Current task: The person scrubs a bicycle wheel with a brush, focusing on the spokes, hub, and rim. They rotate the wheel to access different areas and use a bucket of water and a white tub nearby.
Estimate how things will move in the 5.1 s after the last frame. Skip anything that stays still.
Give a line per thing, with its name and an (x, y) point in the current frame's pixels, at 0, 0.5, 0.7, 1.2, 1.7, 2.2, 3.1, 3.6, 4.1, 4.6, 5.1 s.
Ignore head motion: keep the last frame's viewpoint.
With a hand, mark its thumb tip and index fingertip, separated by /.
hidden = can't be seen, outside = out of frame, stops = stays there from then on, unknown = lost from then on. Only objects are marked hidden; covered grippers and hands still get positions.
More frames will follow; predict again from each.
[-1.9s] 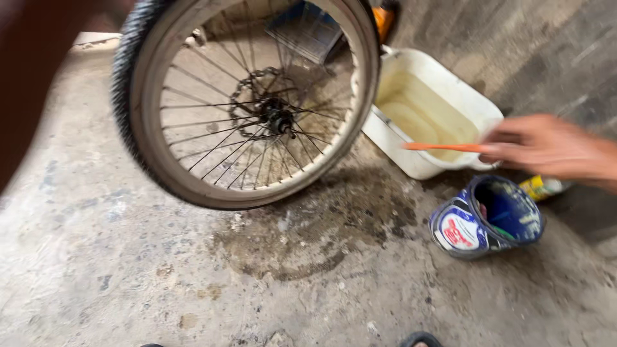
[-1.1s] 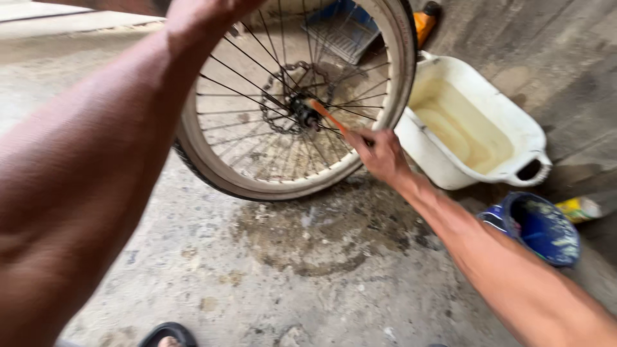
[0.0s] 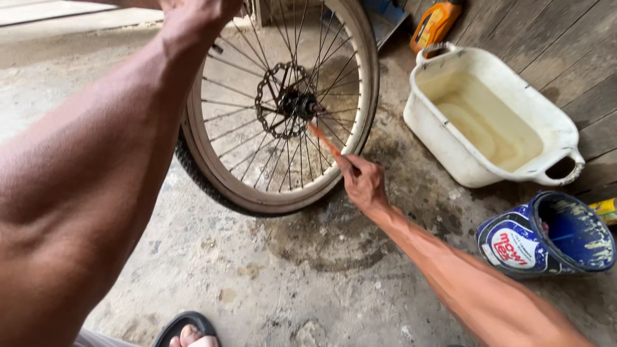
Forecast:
bicycle wheel with white rim: (289, 101) (289, 104) (291, 113) (283, 129) (284, 135) (287, 136) (288, 141) (289, 143) (316, 123) (366, 130) (389, 130)
orange toothbrush: (329, 145) (338, 132) (327, 125) (308, 155) (307, 144) (320, 153) (323, 162) (358, 159) (387, 194) outside (584, 248)
left hand: outside/(231, 26) outside/(224, 31) (233, 1)/(223, 34) (213, 39)/(203, 68) (209, 45)/(200, 74) (215, 49)/(199, 78) (216, 58)/(200, 94) (214, 77)/(195, 102) (263, 22)/(246, 37) (363, 42)/(354, 24) (402, 35)/(367, 8)
right hand: (328, 145)/(330, 149) (336, 139)/(331, 147) (334, 145)/(321, 161) (310, 172)/(302, 183) (328, 163)/(331, 163) (336, 161)/(335, 159) (332, 162)/(330, 168) (357, 180)/(364, 190) (402, 195)/(408, 203) (613, 216)/outside (542, 244)/(531, 231)

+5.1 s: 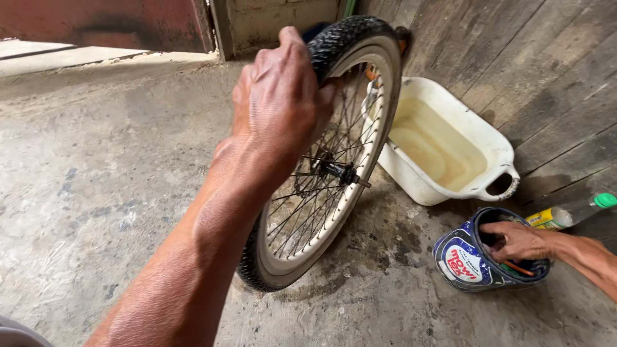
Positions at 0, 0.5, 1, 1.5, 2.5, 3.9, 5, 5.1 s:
bicycle wheel with white rim: (326, 167) (341, 176) (343, 173) (336, 171) (296, 164) (303, 169) stops
scrub brush with pink bristles: hidden hidden hidden (505, 231) (319, 38) (338, 34) (291, 60) (339, 45)
left hand: (328, 82)/(294, 60) (339, 97)/(315, 58) (334, 103)/(317, 82) (330, 100)/(301, 63) (271, 90)/(254, 72) (278, 102)/(239, 65) (268, 104)/(248, 78) (273, 107)/(241, 73)
right hand: (494, 256)/(484, 244) (472, 248)/(478, 243) (464, 242)/(456, 239) (494, 237)/(489, 228) (310, 50)/(317, 27) (327, 40)/(334, 30) (294, 78)/(325, 38) (308, 59)/(344, 25)

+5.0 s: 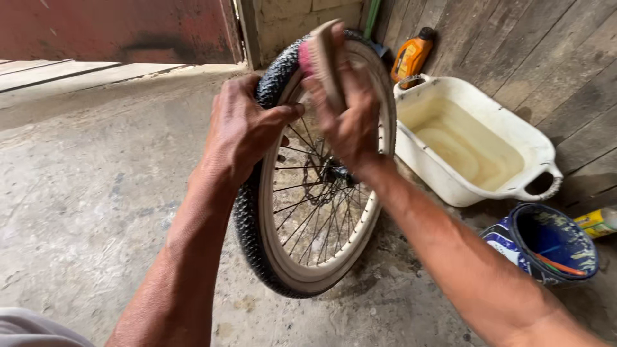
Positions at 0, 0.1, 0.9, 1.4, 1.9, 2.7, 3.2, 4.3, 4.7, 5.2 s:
bicycle wheel with white rim: (328, 172) (331, 171) (330, 171) (296, 179) (290, 164) (307, 174) stops
scrub brush with pink bristles: (323, 64) (369, 48) (345, 57) (381, 127) (365, 181) (288, 250) (293, 253) (378, 233) (372, 238) (401, 223)
left hand: (302, 107)/(282, 83) (306, 110)/(275, 79) (290, 118)/(276, 101) (215, 140)/(204, 138) (226, 185)/(218, 190) (256, 230)/(282, 231) (258, 231)/(287, 234) (261, 227)/(283, 235) (258, 226)/(267, 235) (312, 243)/(305, 244)
right hand: (327, 81)/(356, 41) (339, 63)/(374, 28) (342, 64)/(356, 37) (373, 127)/(381, 138) (360, 190)/(358, 181) (295, 268)/(290, 237) (294, 273)/(285, 242) (362, 249)/(351, 233) (365, 244)/(367, 215) (396, 242)/(388, 205)

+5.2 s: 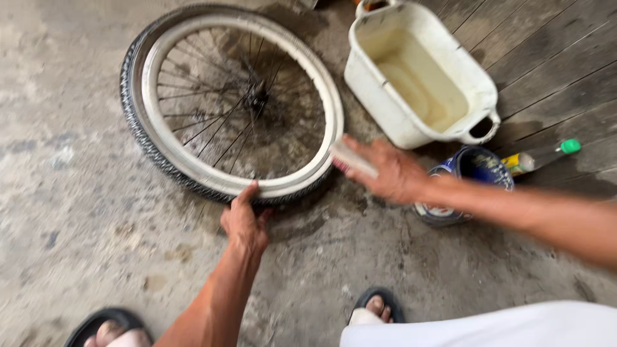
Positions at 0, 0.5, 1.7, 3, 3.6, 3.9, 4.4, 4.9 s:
scrub brush with pink bristles: (353, 161) (339, 153) (309, 173) (341, 156) (301, 187) (341, 158) (325, 172) (521, 159)
left hand: (256, 183)/(248, 184) (271, 182)/(270, 184) (255, 178)/(255, 182) (244, 174)/(240, 183) (224, 173)/(221, 182) (221, 176)/(221, 181) (211, 169)/(210, 174) (222, 174)/(190, 185)
right hand: (346, 181)/(341, 142) (330, 161)/(326, 142) (305, 182)/(300, 157) (315, 165)/(311, 147) (302, 180)/(306, 179) (321, 172)/(317, 156) (319, 180)/(313, 156) (483, 162)/(476, 167)

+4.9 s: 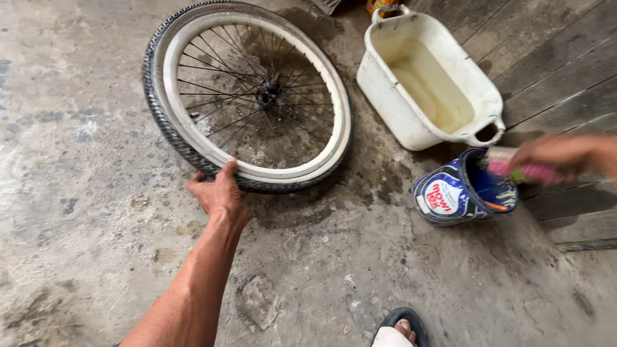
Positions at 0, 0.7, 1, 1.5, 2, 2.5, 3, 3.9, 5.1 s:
scrub brush with pink bristles: (523, 165) (492, 181) (437, 153) (332, 171) (299, 185) (304, 184) (288, 188) (315, 176) (318, 168)
left hand: (235, 160)/(202, 170) (245, 158)/(243, 168) (272, 164)/(268, 171) (258, 169)/(261, 173) (247, 165)/(247, 174) (221, 159)/(228, 168) (261, 174)/(252, 172) (218, 172)/(214, 175) (243, 176)/(216, 176)
right hand: (486, 166)/(479, 172) (469, 178)/(463, 174) (422, 158)/(420, 140) (316, 172)/(312, 159) (303, 179)/(312, 182) (304, 183)/(304, 169) (292, 189)/(291, 165) (305, 175)/(304, 182) (313, 169)/(316, 175)

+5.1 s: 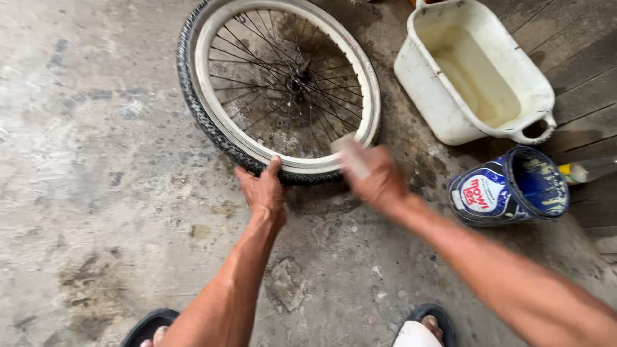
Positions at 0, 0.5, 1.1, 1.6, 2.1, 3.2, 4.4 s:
scrub brush with pink bristles: (352, 157) (336, 176) (358, 153) (377, 146) (334, 175) (369, 153) (323, 181)
left hand: (276, 161)/(250, 160) (258, 155)/(239, 150) (233, 145)/(208, 142) (226, 133)/(211, 126) (288, 166)/(273, 164) (253, 149)/(240, 147) (299, 174)/(286, 171)
right hand: (347, 157)/(349, 163) (338, 180)/(332, 155) (346, 152)/(348, 154) (355, 158)/(359, 137) (331, 182)/(333, 152) (356, 165)/(352, 150) (332, 183)/(326, 160)

